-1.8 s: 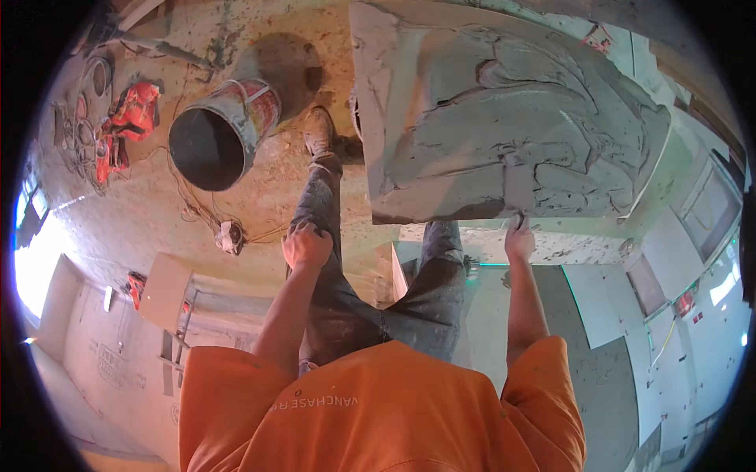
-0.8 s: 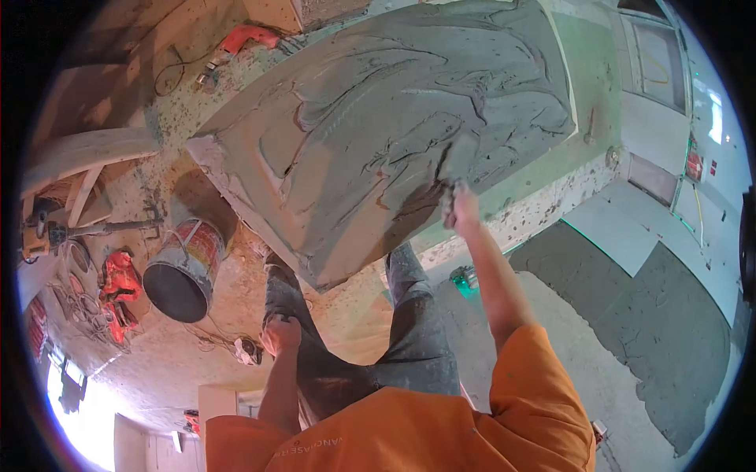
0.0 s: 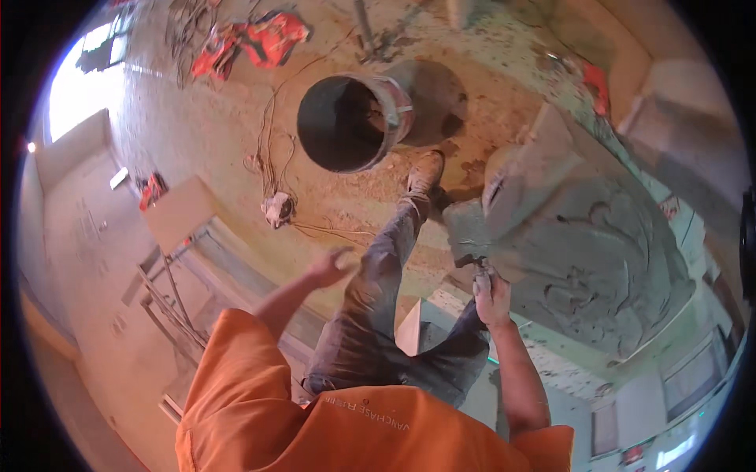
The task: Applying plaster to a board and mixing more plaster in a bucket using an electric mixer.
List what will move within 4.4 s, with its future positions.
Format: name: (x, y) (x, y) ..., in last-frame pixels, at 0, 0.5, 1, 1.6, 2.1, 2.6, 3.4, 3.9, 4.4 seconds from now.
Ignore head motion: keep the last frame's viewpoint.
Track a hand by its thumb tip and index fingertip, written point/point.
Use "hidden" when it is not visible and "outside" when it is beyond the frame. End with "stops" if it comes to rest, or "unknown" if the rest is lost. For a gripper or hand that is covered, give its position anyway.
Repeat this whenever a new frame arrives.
flat metal plastering trowel: (470, 237) (381, 143) hidden hidden (419, 146) (579, 307) (599, 357) (588, 364) (627, 293)
plaster bucket with red label: (352, 122) (372, 127) (403, 119) (413, 128) (424, 126) (370, 133) (359, 126) stops
left hand: (358, 263)/(351, 244) (327, 97)/(329, 102) (392, 93)/(374, 85) (388, 109)/(371, 103) (393, 104)/(376, 100) (335, 111)/(325, 109) (430, 318)/(429, 289) unknown
right hand: (485, 272)/(483, 277) (408, 160)/(418, 158) (431, 131)/(435, 131) (395, 160)/(400, 161) (419, 159)/(429, 168) (570, 341)/(571, 344) (578, 367)/(572, 365) (593, 368)/(583, 367) (627, 310)/(622, 311)

